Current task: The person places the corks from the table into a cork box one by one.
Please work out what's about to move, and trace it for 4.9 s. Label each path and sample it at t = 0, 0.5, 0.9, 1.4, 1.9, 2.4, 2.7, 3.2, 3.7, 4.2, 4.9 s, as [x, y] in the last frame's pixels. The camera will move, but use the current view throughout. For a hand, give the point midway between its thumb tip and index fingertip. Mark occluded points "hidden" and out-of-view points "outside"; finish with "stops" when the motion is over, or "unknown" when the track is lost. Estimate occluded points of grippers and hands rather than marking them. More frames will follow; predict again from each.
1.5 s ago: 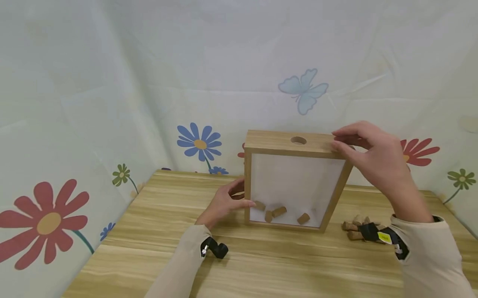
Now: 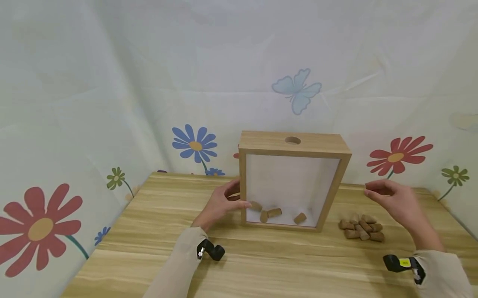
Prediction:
brown cork: [355, 219] [355, 219] [355, 219] [353, 219] [352, 215] [353, 202] [355, 192] [362, 169] [367, 143] [355, 132] [312, 131]
right hand: [356, 189] [348, 204] [347, 211] [343, 213] [343, 207] [344, 194] [348, 186] [358, 164] [365, 139] [354, 128] [310, 126]

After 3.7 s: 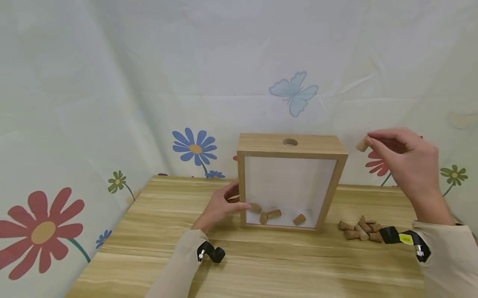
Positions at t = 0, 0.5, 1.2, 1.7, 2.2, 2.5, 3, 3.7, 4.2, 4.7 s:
brown cork: [363, 144] [351, 133] [309, 133] [291, 139] [289, 142] [289, 164] [305, 209] stops
right hand: [361, 140] [350, 129] [307, 128] [286, 132] [281, 142] [283, 142] [300, 146] [347, 152] [359, 174] [361, 189]

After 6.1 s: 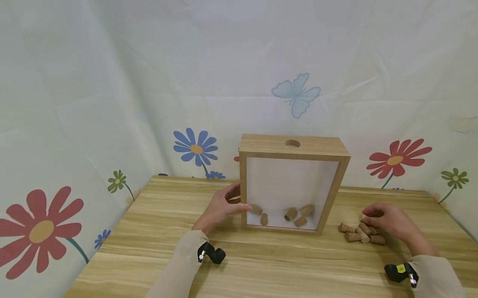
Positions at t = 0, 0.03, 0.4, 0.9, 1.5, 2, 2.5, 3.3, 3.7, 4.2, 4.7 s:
brown cork: [366, 219] [366, 219] [368, 218] [368, 199] [367, 171] [365, 139] [334, 129] [294, 137] [291, 139] [274, 178] [258, 216]
right hand: [356, 213] [356, 213] [357, 207] [358, 193] [361, 168] [359, 137] [329, 128] [289, 136] [286, 141] [294, 142] [336, 141]

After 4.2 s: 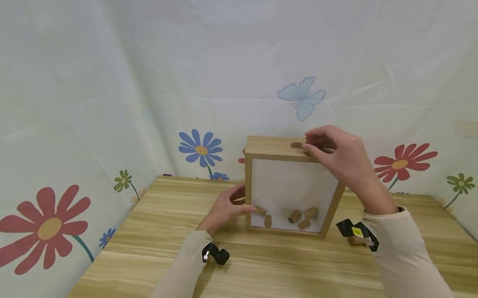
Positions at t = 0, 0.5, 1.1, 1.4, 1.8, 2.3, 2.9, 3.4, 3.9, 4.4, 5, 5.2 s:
brown cork: [279, 179] [262, 217] stops
brown cork: [370, 233] [370, 233] [370, 233] [370, 233] [370, 233] [370, 233] [370, 232] [367, 227] [365, 224] [367, 221] [370, 204] [373, 198]
right hand: [299, 144] [341, 144] [363, 168] [363, 183] [361, 194] [363, 212] [362, 223] [355, 220] [355, 220] [357, 218] [360, 200] [362, 195]

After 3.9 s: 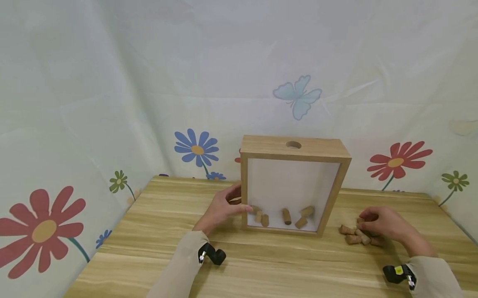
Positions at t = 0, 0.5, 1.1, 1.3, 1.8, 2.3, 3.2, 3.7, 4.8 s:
brown cork: [361, 223] [363, 219] [366, 203] [369, 197] [370, 184] [365, 160] [317, 132] [294, 138] [273, 220]
right hand: [351, 218] [353, 216] [356, 198] [358, 193] [365, 182] [358, 160] [312, 133] [290, 140] [330, 144]

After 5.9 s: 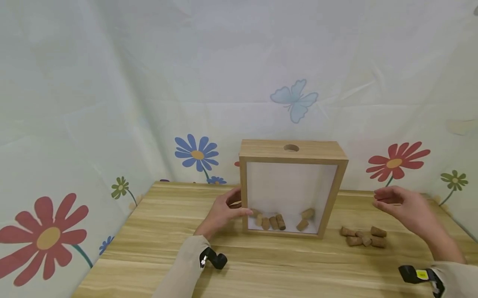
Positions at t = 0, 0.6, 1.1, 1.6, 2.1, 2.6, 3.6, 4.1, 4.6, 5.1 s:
brown cork: [379, 232] [379, 232] [377, 232] [376, 229] [374, 211] [373, 194] [365, 160] [336, 152] [315, 143] [294, 147]
right hand: [366, 197] [367, 217] [366, 223] [363, 220] [363, 204] [367, 190] [363, 158] [335, 148] [313, 141] [290, 144]

